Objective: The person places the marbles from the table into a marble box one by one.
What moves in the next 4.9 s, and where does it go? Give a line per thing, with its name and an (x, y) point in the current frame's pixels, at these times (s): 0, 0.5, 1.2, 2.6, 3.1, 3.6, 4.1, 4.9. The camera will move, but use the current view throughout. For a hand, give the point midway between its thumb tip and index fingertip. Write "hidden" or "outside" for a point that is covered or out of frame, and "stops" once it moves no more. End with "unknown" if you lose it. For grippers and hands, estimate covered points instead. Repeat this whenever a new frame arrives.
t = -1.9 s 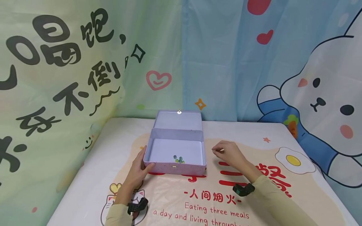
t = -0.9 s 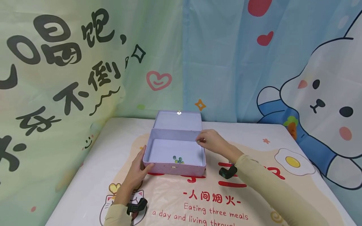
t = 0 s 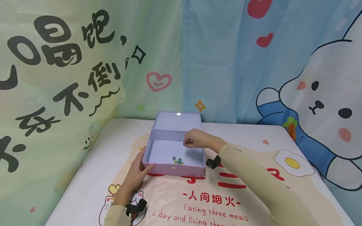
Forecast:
green glass marble: (184, 145) (185, 143) (184, 144) (182, 147) (182, 158) stops
right hand: (189, 145) (187, 143) (186, 146) (186, 146) (189, 139) (203, 137) (222, 144) (237, 156)

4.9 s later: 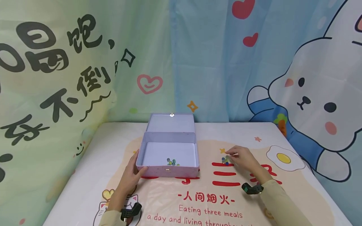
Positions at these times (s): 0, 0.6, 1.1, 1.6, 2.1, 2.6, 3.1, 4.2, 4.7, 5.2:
green glass marble: (227, 158) (227, 158) (226, 157) (226, 157) (226, 157) (226, 156) (225, 153) (212, 152) (206, 151) (199, 149)
right hand: (230, 154) (230, 155) (229, 156) (229, 156) (229, 156) (229, 155) (227, 153) (214, 151) (208, 150) (202, 149)

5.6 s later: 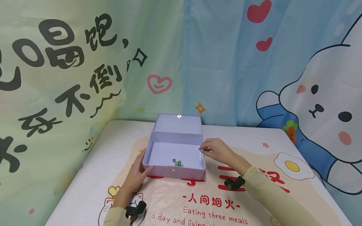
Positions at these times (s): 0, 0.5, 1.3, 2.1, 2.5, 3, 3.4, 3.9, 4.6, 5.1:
green glass marble: (201, 150) (194, 150) (186, 146) (181, 143) (179, 144) (180, 150) (181, 150) (180, 150) (167, 162) (167, 162)
right hand: (204, 151) (198, 151) (191, 147) (186, 143) (184, 144) (186, 150) (187, 151) (186, 150) (190, 141) (209, 139)

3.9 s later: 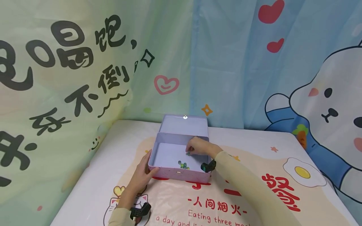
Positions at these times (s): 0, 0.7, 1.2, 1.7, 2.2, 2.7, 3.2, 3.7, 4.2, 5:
green glass marble: (187, 153) (174, 165) (174, 165) (174, 165) hidden hidden hidden hidden hidden hidden
right hand: (192, 152) (196, 143) (216, 141) (232, 150) (241, 164) (242, 169) (242, 170) (242, 171) (241, 171) (239, 166)

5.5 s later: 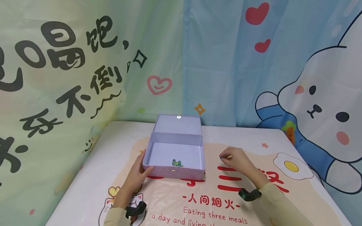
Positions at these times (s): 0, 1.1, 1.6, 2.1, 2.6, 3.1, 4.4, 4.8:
dark blue glass marble: (221, 158) (201, 148) (193, 145) (187, 144) (184, 142) (181, 144) (184, 152) (177, 157)
right hand: (223, 157) (204, 149) (197, 145) (191, 144) (187, 142) (184, 144) (187, 153) (185, 147)

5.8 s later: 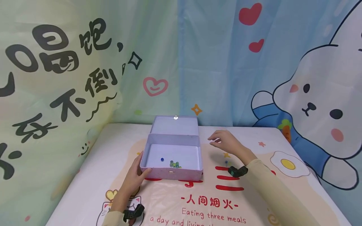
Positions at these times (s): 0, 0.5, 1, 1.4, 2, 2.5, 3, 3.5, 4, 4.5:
yellow-green glass marble: hidden (229, 164) (229, 164) (229, 164) (229, 164) (229, 163) (229, 163) (227, 161) (218, 159) (208, 157)
right hand: (212, 141) (226, 151) (232, 160) (232, 162) (232, 162) (230, 163) (231, 162) (229, 160) (221, 159) (210, 158)

